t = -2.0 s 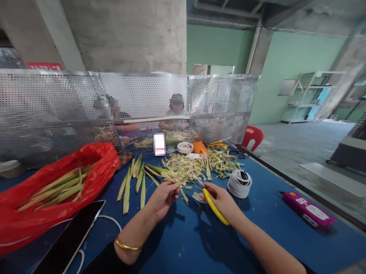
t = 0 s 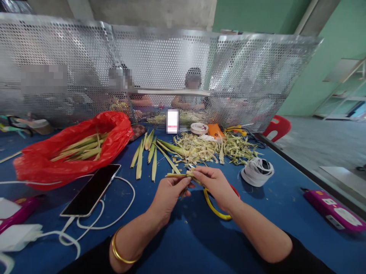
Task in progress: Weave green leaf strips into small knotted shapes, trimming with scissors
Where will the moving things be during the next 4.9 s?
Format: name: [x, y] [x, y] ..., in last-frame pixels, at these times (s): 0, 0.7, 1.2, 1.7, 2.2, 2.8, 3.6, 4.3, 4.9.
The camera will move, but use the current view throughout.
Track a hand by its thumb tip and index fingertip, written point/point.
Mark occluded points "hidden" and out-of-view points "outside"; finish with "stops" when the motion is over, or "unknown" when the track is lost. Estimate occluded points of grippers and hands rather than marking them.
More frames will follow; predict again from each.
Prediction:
left hand: [194, 178]/[194, 177] [187, 173]/[192, 178] [193, 178]/[193, 180] [189, 177]/[190, 178] [191, 180]/[193, 182] [194, 179]/[194, 184] [190, 175]/[190, 176] [187, 175]/[184, 174] [188, 178]/[184, 177]
right hand: [192, 173]/[190, 178] [195, 171]/[195, 174] [192, 178]/[195, 182] [195, 177]/[194, 183] [194, 174]/[195, 178] [192, 178]/[194, 179] [194, 173]/[193, 176] [196, 177]/[194, 179] [192, 181]/[195, 182]

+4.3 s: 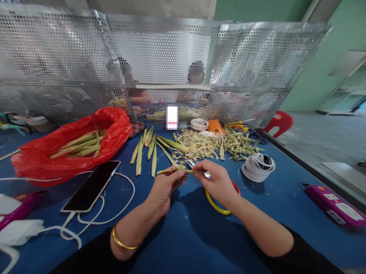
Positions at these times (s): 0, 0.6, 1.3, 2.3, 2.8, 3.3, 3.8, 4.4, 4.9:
scissors with yellow and red handles: [210, 185] [210, 185] [210, 182] [216, 202] [211, 200] stops
small woven leaf knot: [182, 170] [182, 171] [174, 166] [168, 162] [171, 164] [173, 166] stops
left hand: [187, 171]/[184, 170] [188, 174]/[184, 173] [181, 167]/[177, 165] [176, 163]/[172, 162] [179, 166]/[174, 165] [181, 168]/[176, 166] [183, 169]/[179, 167] stops
right hand: [196, 173]/[194, 174] [192, 177]/[195, 178] [227, 199]/[216, 180] [222, 227]/[210, 196] [206, 214]/[206, 189] [207, 210]/[205, 192] [207, 208]/[204, 190] [206, 208]/[204, 192] [207, 210]/[204, 193]

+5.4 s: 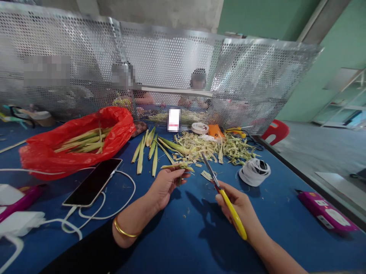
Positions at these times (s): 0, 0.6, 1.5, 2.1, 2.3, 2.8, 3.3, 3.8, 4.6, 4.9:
scissors with yellow and red handles: [220, 188] [210, 181] [211, 180] [233, 206] [229, 211] [215, 205] [217, 205] [216, 205] [215, 204] [214, 203]
small woven leaf knot: [180, 166] [188, 174] [190, 180] [177, 166] [177, 166] [178, 169] stops
left hand: [187, 170]/[187, 167] [190, 180]/[182, 165] [199, 186]/[194, 180] [185, 168]/[179, 166] [187, 170]/[180, 167] [186, 172]/[181, 169] [188, 172]/[183, 169] stops
right hand: [214, 194]/[211, 184] [200, 189]/[201, 177] [202, 188]/[203, 174] [227, 222]/[222, 193] [224, 228]/[219, 200] [206, 216]/[206, 194] stops

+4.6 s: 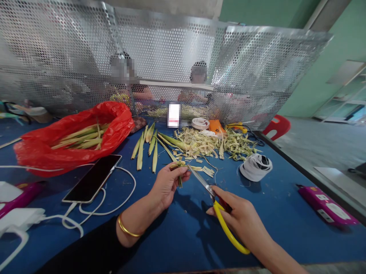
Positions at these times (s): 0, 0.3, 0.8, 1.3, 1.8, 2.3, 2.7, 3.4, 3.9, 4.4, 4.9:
scissors with yellow and red handles: [216, 199] [214, 198] [218, 194] [210, 199] [206, 197] stops
small woven leaf knot: [180, 164] [179, 165] [179, 163] [185, 162] [188, 168] [195, 172] [198, 172] [196, 170] [194, 173] [189, 169] [201, 169]
left hand: [189, 168]/[184, 165] [188, 168]/[185, 166] [186, 167]/[183, 164] [187, 167]/[183, 162] [188, 166]/[189, 169] [195, 173]/[197, 174] [201, 178]/[198, 179] [198, 178]/[197, 179] [197, 174]/[196, 175] [190, 166]/[189, 168] [183, 160]/[182, 160]
right hand: [210, 208]/[208, 189] [208, 210]/[208, 190] [216, 202]/[212, 186] [216, 206]/[209, 189] [201, 170]/[200, 161] [199, 169]/[201, 175] [199, 169]/[200, 172] [197, 168]/[197, 174] [199, 167]/[199, 171] [187, 182]/[191, 190] [201, 166]/[199, 175]

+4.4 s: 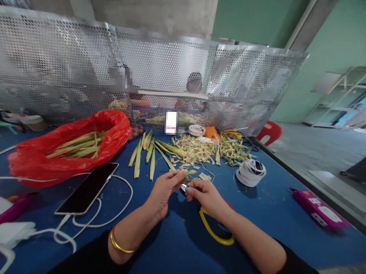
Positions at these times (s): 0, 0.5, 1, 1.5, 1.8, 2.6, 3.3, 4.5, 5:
scissors with yellow and red handles: [204, 205] [204, 205] [204, 205] [204, 205] [204, 205] [204, 205] [211, 191] [219, 179] [219, 179]
small woven leaf knot: [187, 176] [199, 176] [216, 148] hidden hidden hidden hidden hidden hidden
narrow green leaf strip: [165, 158] [165, 158] [165, 158] [165, 158] [165, 158] [165, 158] [165, 158] [168, 170] [184, 159]
left hand: [188, 173]/[187, 175] [181, 167]/[180, 167] [182, 171]/[182, 171] [166, 159]/[165, 159] [169, 163]/[168, 162] [144, 151]/[142, 149] [132, 148]/[131, 145] [176, 166]/[178, 174] [149, 151]/[152, 157]
right hand: [186, 189]/[189, 198] [199, 173]/[197, 182] [213, 152]/[215, 150] unknown

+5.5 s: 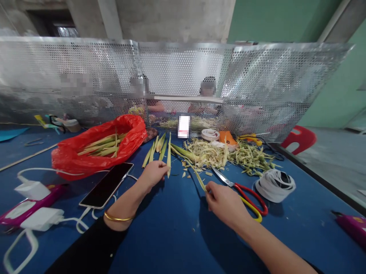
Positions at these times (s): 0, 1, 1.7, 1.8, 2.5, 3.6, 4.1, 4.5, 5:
narrow green leaf strip: [198, 176] [197, 189] [192, 174] [191, 174] [200, 191] [204, 203] [206, 205] stops
broad pale green leaf: [169, 158] [193, 189] [184, 178] [181, 179] [195, 184] [194, 190] [197, 187] stops
left hand: [172, 169]/[167, 172] [200, 185]/[195, 188] [197, 185]/[193, 182] [197, 186]/[193, 182] [197, 186]/[197, 178] [200, 183]/[196, 186] [201, 190]/[201, 186] stops
right hand: [210, 193]/[208, 197] [193, 194]/[202, 200] [201, 195]/[197, 191] [201, 194]/[197, 192] [205, 190]/[201, 190] [198, 190]/[200, 193] [201, 186]/[202, 188] [200, 189]/[201, 191] [199, 190]/[201, 195]

